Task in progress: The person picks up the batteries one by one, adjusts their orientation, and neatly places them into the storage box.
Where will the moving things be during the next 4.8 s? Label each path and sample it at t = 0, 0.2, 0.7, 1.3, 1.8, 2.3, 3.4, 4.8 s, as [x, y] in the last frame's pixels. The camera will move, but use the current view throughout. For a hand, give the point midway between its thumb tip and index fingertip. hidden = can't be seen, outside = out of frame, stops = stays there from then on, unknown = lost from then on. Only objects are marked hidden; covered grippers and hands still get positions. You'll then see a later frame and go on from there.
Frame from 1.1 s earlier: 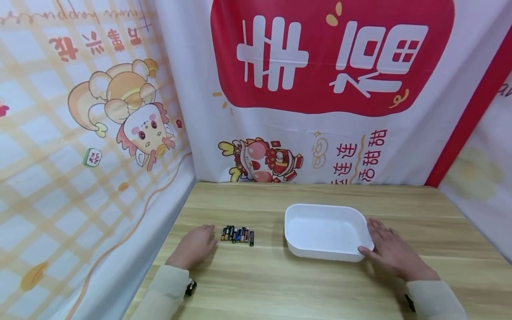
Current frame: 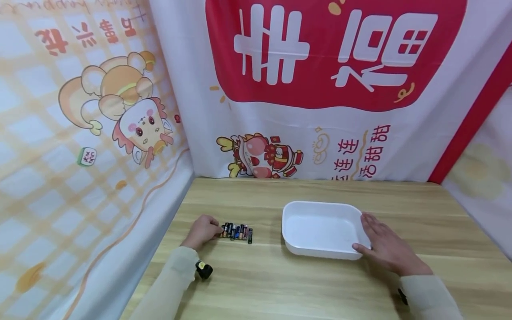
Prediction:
black and gold battery: [222, 231] [220, 231] [218, 229] [219, 224] [230, 218] [238, 212] [271, 213] [305, 218]
left hand: [217, 229] [219, 228] [212, 228] [217, 219] [227, 213] [235, 208] [268, 208] [302, 214]

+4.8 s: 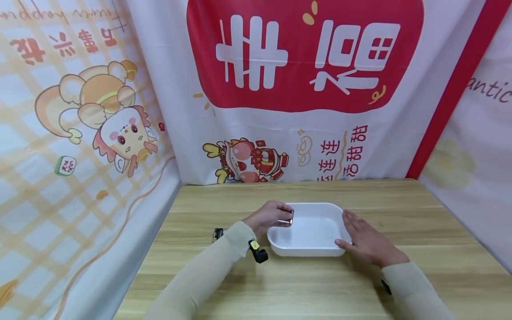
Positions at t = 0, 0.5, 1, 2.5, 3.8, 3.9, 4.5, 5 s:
black and gold battery: [292, 217] [304, 218] [314, 221] [335, 228] [339, 233] stops
left hand: [289, 213] [301, 215] [312, 220] [332, 227] [334, 228] [335, 228] [330, 230] [318, 216]

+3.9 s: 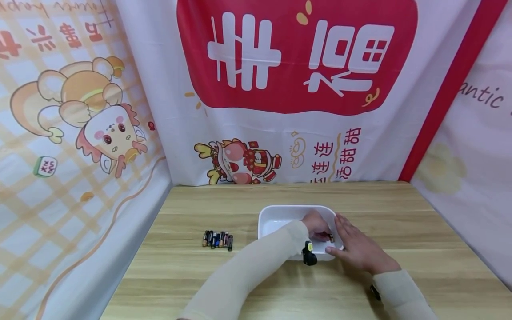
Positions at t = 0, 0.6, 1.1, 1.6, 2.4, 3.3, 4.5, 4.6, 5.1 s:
left hand: [327, 231] [322, 233] [310, 219] [292, 217] [262, 215] [239, 217] [196, 231] stops

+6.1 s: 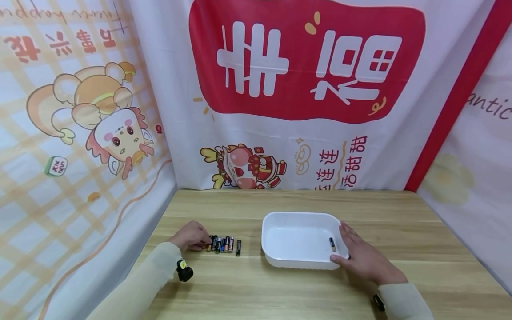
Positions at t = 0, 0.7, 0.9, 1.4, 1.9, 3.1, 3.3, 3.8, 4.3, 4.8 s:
black and gold battery: [210, 244] [206, 243] [206, 243] [207, 241] [208, 232] [229, 221] [235, 223] [246, 224] [254, 222] [262, 220]
left hand: [207, 239] [205, 239] [206, 240] [206, 238] [205, 228] [227, 216] [233, 218] [243, 219] [250, 218] [260, 216]

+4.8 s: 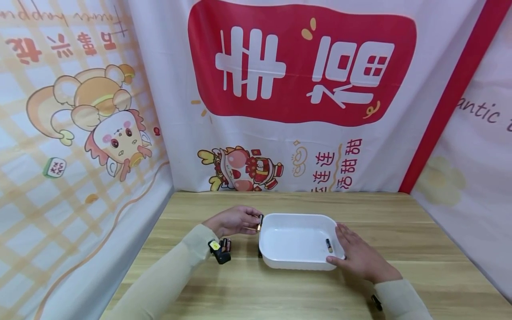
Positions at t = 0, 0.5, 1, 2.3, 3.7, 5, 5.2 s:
black and gold battery: [260, 222] [270, 225] [281, 227] [306, 231] [324, 244] [327, 247] [327, 248]
left hand: [258, 218] [268, 220] [279, 224] [303, 227] [321, 243] stops

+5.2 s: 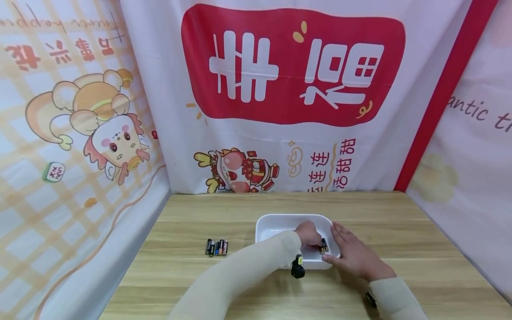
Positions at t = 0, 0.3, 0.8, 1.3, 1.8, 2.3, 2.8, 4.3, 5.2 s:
left hand: [315, 243] [314, 244] [310, 241] [298, 236] [286, 230] [271, 227] [253, 224] [210, 232] [203, 238]

